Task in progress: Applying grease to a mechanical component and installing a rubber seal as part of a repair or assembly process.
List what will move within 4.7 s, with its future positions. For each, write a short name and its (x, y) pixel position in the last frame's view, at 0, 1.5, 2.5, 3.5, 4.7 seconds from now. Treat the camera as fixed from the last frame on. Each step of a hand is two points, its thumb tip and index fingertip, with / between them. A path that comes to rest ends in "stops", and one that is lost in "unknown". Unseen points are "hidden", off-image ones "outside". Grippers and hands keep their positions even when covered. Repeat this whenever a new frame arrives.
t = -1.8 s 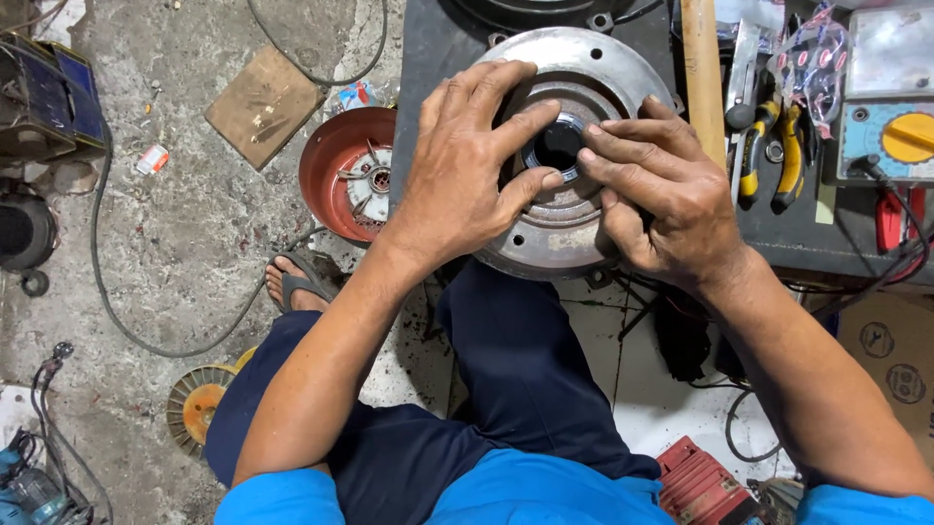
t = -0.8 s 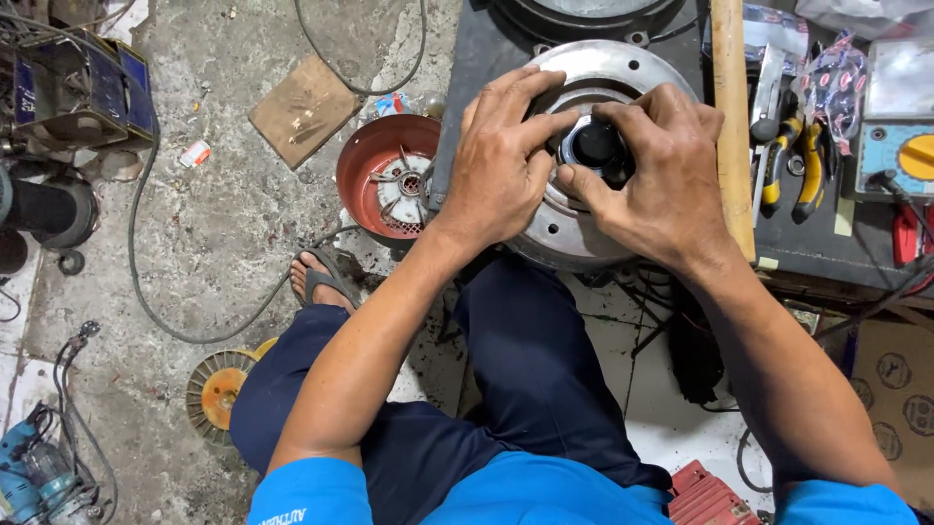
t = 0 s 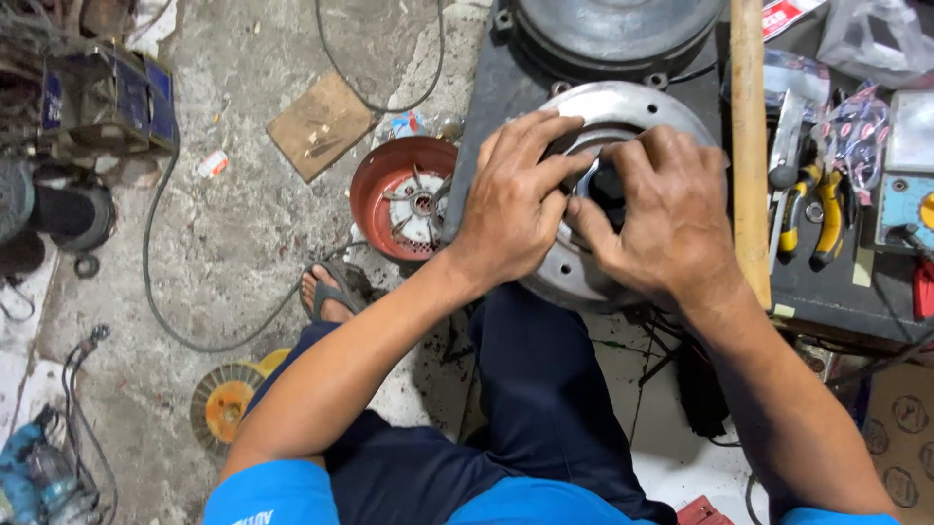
round metal motor end cover: (613, 193) (613, 193) (613, 193) (613, 193) (682, 196)
black rubber seal ring: (606, 184) (616, 183) (681, 172) (674, 178) (681, 196)
left hand: (554, 190)/(590, 159) (582, 175)/(611, 163) (659, 181)/(688, 124) (642, 163)/(681, 138) (610, 155)/(572, 133)
right hand: (574, 202)/(607, 154) (592, 186)/(622, 131) (655, 144)/(725, 142) (666, 160)/(726, 140) (762, 185)/(805, 233)

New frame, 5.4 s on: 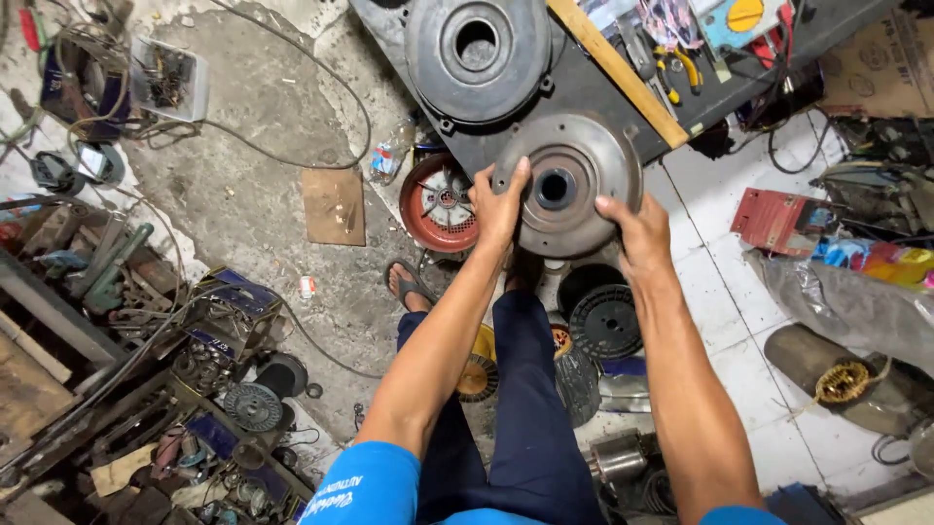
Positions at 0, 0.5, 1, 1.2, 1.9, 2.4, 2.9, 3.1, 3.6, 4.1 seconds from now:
round metal motor end cover: (563, 184) (550, 214) (396, 338) (334, 411) outside outside outside outside outside outside
black rubber seal ring: (555, 188) (546, 225) (401, 367) (349, 435) outside outside outside outside outside outside
left hand: (529, 164)/(498, 168) (478, 205)/(459, 175) (225, 439)/(188, 349) outside/(102, 444) outside outside outside outside outside outside
right hand: (596, 198)/(615, 189) (616, 241)/(619, 211) (547, 376)/(549, 355) (518, 399)/(465, 351) outside/(315, 447) outside outside outside outside outside

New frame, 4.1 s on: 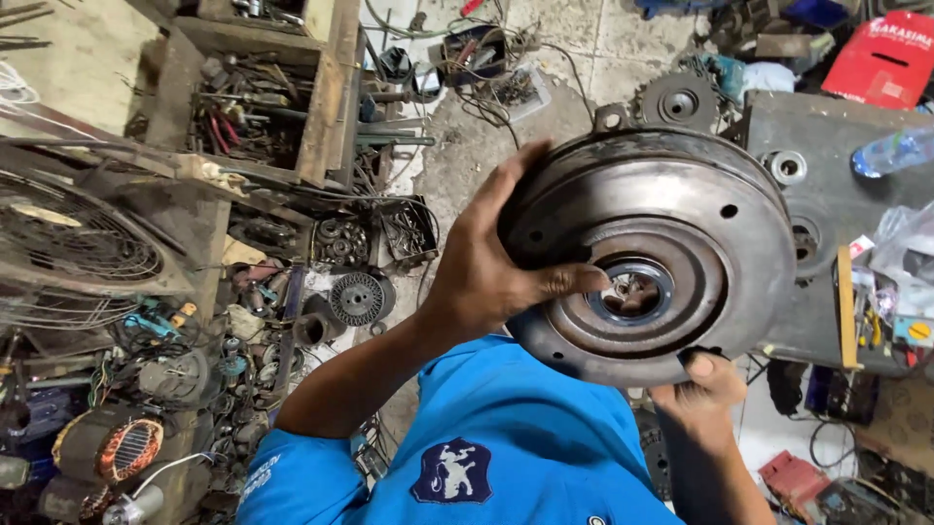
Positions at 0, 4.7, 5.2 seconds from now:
round metal motor end cover: (647, 260) (763, 302) (757, 299)
black rubber seal ring: (630, 293) (738, 319) (739, 315)
right hand: (677, 360)/(684, 315) (758, 405)/(795, 380) (798, 396)/(791, 329)

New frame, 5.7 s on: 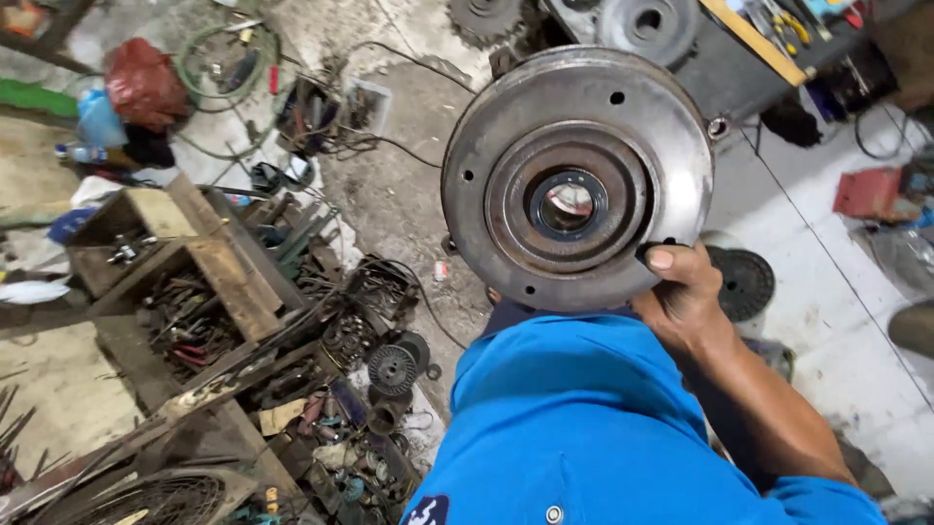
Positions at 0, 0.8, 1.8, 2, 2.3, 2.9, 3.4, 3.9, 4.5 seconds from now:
round metal motor end cover: (575, 182) outside outside (924, 67) (903, 0) (857, 1) (852, 6) (834, 10) (842, 30)
black rubber seal ring: (568, 204) outside (933, 125) (912, 70) (892, 4) (852, 7) (850, 10) (831, 14) (839, 31)
red grease jar: hidden (705, 84) (786, 35) outside outside outside outside (737, 10) (737, 28)
green jar lid: hidden (667, 78) (749, 28) outside outside outside outside (728, 9) (735, 22)
long wooden stick: (756, 39) (756, 39) (756, 39) (756, 39) (756, 39) (756, 39) (756, 39) (756, 39) outside
left hand: (12, 470)/(15, 482) (692, 119)/(655, 67) (780, 66)/(743, 17) (819, 4)/outside outside outside (772, 7)/outside (750, 32)/outside (761, 43)/(712, 17)
right hand: (634, 260)/(656, 254) outside outside outside outside/(927, 12) (911, 3)/outside outside outside (879, 19)/outside

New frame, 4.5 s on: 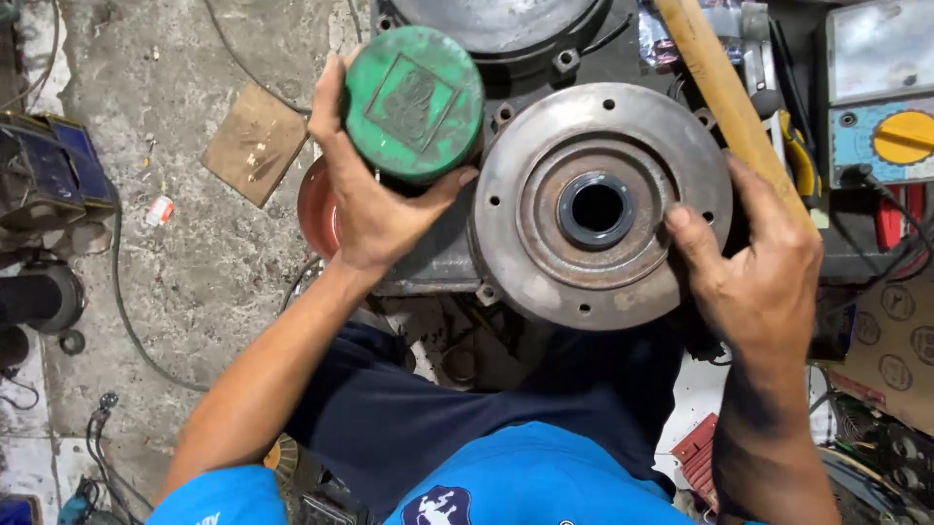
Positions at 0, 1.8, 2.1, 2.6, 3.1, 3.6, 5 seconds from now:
round metal motor end cover: (601, 207) (588, 257) stops
black rubber seal ring: (595, 209) hidden (593, 254) stops
red grease jar: (416, 117) (636, 327) (641, 403) (595, 443) (552, 465) (545, 463) (484, 399)
green jar lid: (412, 102) (722, 339) (743, 438) (671, 462) (627, 493) (613, 486) (681, 348)
long wooden stick: (733, 105) hidden hidden (792, 165) stops
left hand: (481, 164)/(332, 68) (668, 340)/(638, 326) (694, 426)/(644, 373) (661, 487)/(603, 398) (622, 504)/(568, 426) (610, 513)/(556, 419) (494, 454)/(430, 335)

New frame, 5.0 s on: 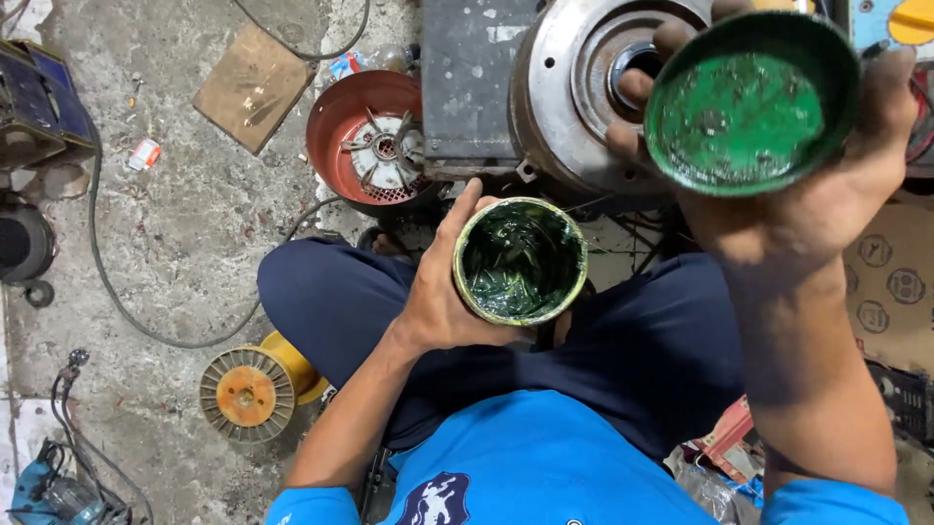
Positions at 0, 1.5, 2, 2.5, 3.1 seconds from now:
red grease jar: (520, 262) (482, 242) (493, 230) stops
left hand: (521, 329)/(476, 188) (508, 308)/(429, 179) (522, 283)/(433, 161) (515, 264)/(422, 163) (512, 247)/(431, 177)

